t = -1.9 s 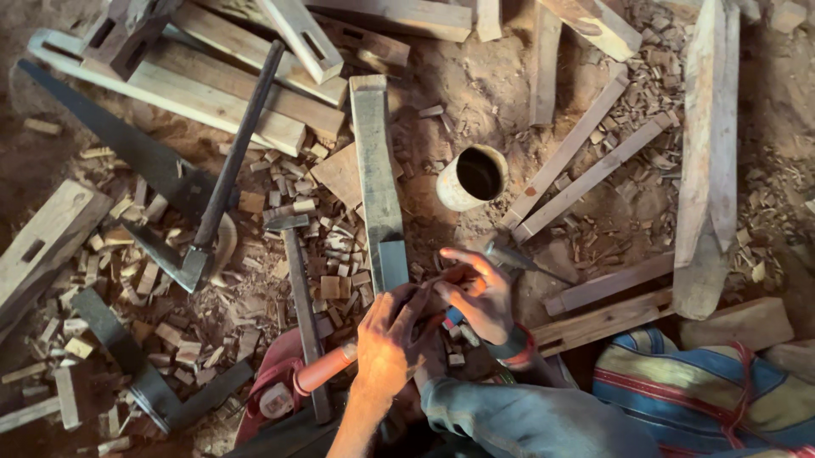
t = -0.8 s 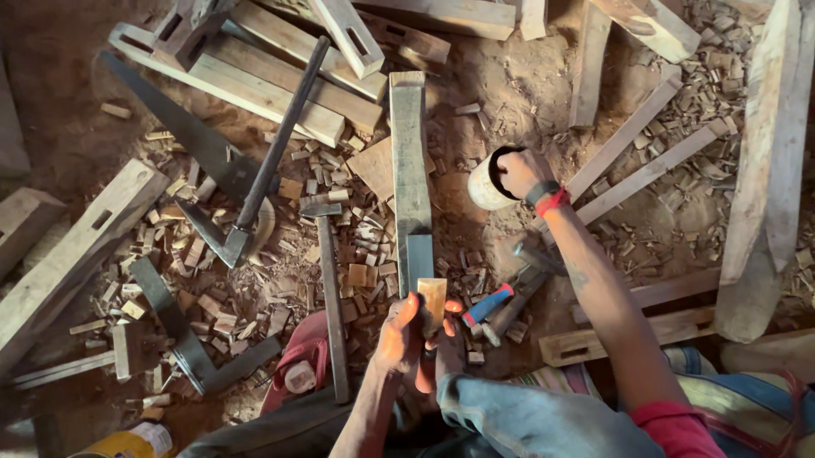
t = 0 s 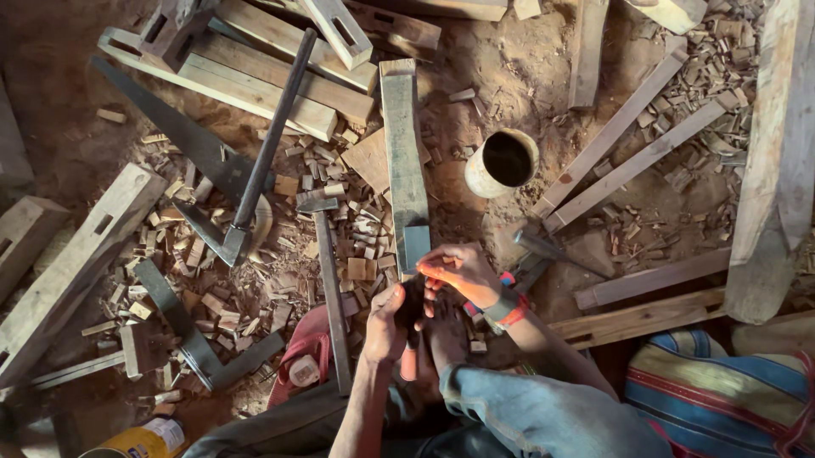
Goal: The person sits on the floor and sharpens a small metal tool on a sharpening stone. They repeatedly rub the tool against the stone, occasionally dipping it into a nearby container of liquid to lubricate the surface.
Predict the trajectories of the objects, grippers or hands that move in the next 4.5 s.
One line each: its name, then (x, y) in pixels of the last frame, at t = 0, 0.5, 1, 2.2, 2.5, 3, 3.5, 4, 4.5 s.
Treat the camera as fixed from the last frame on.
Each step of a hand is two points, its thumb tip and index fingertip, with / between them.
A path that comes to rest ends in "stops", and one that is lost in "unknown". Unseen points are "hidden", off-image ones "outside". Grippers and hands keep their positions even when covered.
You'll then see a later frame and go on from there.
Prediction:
chisel with orange handle: (411, 323) (414, 327) (353, 291) (359, 337) (351, 284) (358, 318) (366, 339) (368, 337) (370, 309)
left hand: (397, 289)/(425, 286) (395, 288)/(419, 282) (400, 265)/(401, 245) (400, 287)/(400, 264) (397, 260)/(393, 240) (399, 279)/(396, 259) (403, 294)/(401, 265) (405, 286)/(403, 264) (419, 282)/(413, 263)
right hand: (426, 271)/(422, 268) (437, 265)/(431, 256) (416, 292)/(409, 262) (410, 327)/(411, 267) (408, 303)/(409, 246) (412, 318)/(405, 258) (412, 322)/(410, 267) (414, 322)/(411, 265) (412, 325)/(406, 276)

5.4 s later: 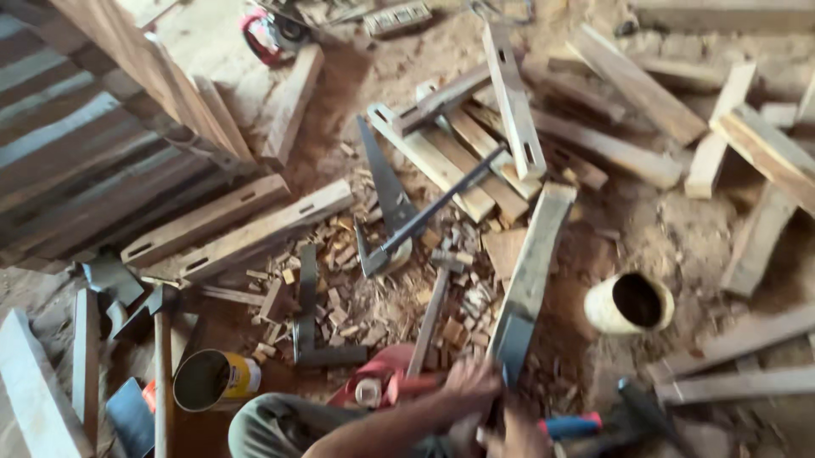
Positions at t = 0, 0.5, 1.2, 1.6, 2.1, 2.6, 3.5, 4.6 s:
chisel with orange handle: (446, 379) (449, 369) (458, 347) (463, 331) (456, 349) (443, 377) (447, 371) (440, 378)
left hand: (499, 366)/(498, 353) (505, 359)/(504, 350) (501, 354)/(502, 346) (503, 346)/(507, 338) (506, 353)/(505, 346) (498, 373)/(508, 349) (496, 372)/(506, 356) (497, 366)/(502, 349)
right hand: (474, 418)/(502, 356) (483, 393)/(497, 358) (485, 386)/(508, 350) (486, 380)/(508, 359) (484, 392)/(508, 381) (487, 404)/(505, 361) (490, 405)/(518, 352) (483, 405)/(509, 357)

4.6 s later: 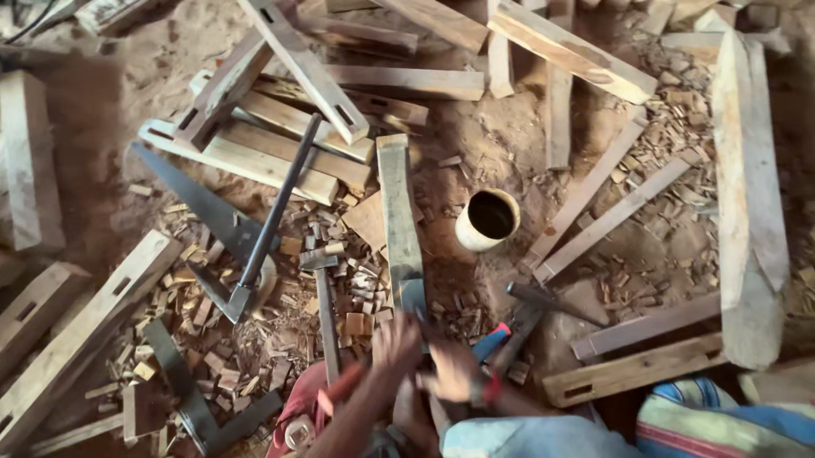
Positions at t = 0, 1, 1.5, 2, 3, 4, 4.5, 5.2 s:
chisel with orange handle: (365, 369) (356, 332) (357, 332) (361, 339) (363, 372) (353, 374) (357, 352) (361, 359)
left hand: (411, 325)/(409, 307) (403, 317)/(402, 299) (399, 310)/(395, 293) (400, 314)/(397, 299) (402, 342)/(402, 327) (400, 346)/(406, 325) (401, 319)/(400, 307) (402, 330)/(401, 311)
right hand: (412, 370)/(414, 316) (414, 352)/(420, 320) (414, 350)/(410, 294) (411, 354)/(408, 314) (400, 370)/(406, 309) (401, 373)/(411, 335) (405, 363)/(411, 319) (407, 364)/(403, 307)

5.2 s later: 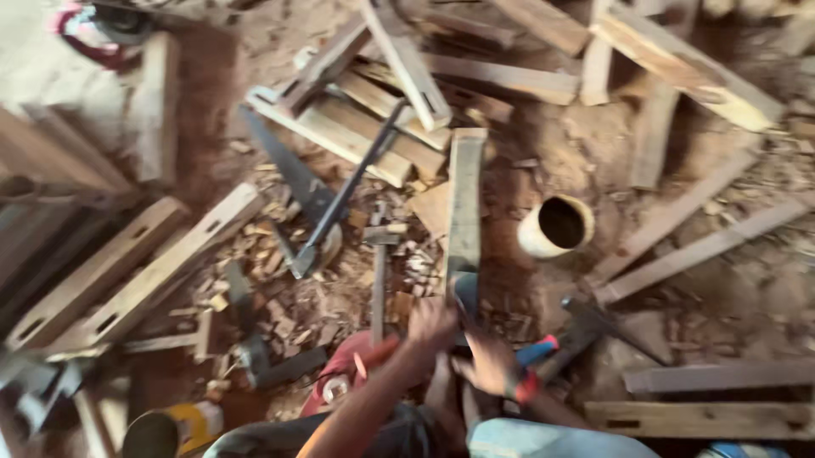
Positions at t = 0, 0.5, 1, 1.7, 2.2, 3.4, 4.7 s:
chisel with orange handle: (405, 341) (408, 349) (409, 356) (409, 305) (405, 329) (404, 321) (405, 342)
left hand: (448, 323)/(450, 305) (453, 330)/(460, 311) (459, 323)/(460, 306) (455, 295)/(455, 289) (451, 310)/(451, 295) (446, 310)/(445, 294) (454, 319)/(453, 301)
right hand: (449, 355)/(456, 299) (443, 356)/(457, 307) (449, 373)/(456, 316) (448, 342)/(463, 314) (450, 344)/(465, 308) (445, 351)/(460, 301) (449, 360)/(465, 309)

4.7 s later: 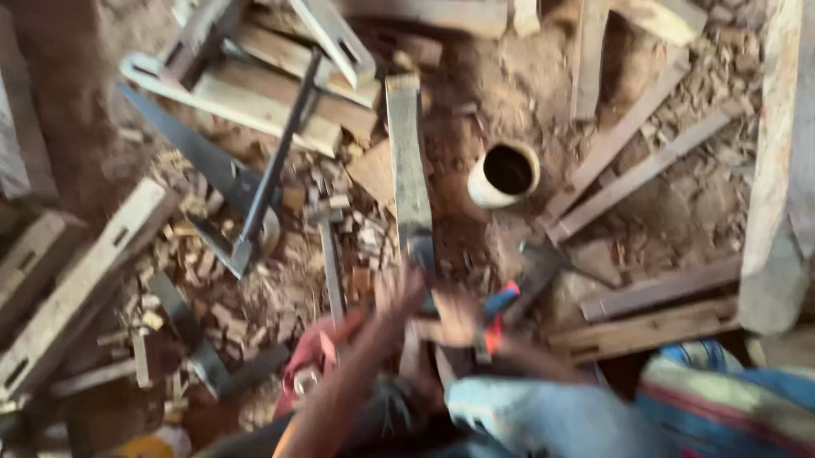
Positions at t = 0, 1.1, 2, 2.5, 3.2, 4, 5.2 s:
chisel with orange handle: (369, 316) (363, 297) (367, 311) (371, 331) (403, 287) (432, 308) (414, 327)
left hand: (415, 282)/(412, 264) (408, 275)/(406, 257) (410, 280)/(411, 264) (416, 293)/(417, 266) (400, 251)/(427, 245) (436, 272)/(459, 281) (416, 300)/(433, 310)
right hand: (417, 327)/(424, 272) (410, 321)/(414, 260) (415, 323)/(420, 269) (418, 320)/(424, 259) (438, 246)/(432, 217) (441, 269)/(442, 260) (434, 299)/(434, 291)

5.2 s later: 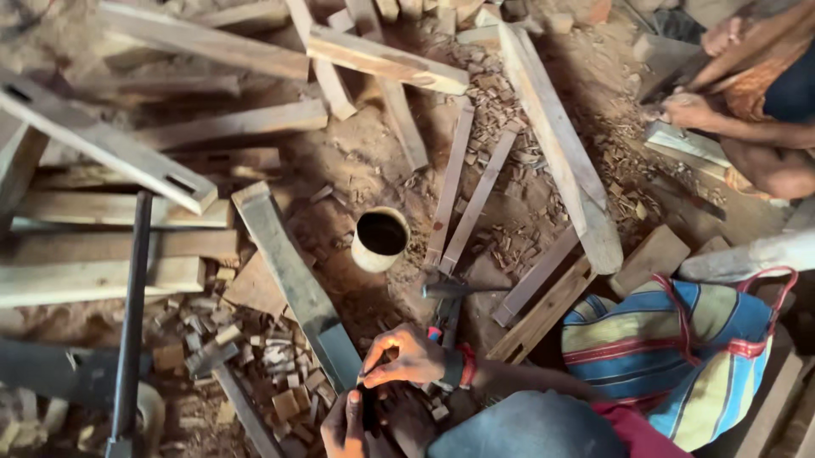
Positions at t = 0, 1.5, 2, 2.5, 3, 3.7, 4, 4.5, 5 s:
chisel with orange handle: (363, 417) (347, 410) (356, 407) (359, 408) (353, 406) (345, 409) (333, 404) (312, 394) (291, 384)
left hand: (353, 389)/(374, 390) (348, 374)/(352, 357) (347, 378)/(356, 363) (341, 383)/(355, 371) (337, 387)/(356, 377) (336, 375)/(347, 369) (333, 310)/(343, 308) (319, 279)/(326, 283) (317, 349)/(319, 355)
right hand: (369, 379)/(366, 371) (335, 362)/(323, 343) (343, 384)/(337, 374) (353, 381)/(342, 371) (359, 380)/(350, 371) (370, 264)/(357, 258) (356, 239)/(352, 235) (352, 248)/(352, 247) (344, 404)/(340, 392)

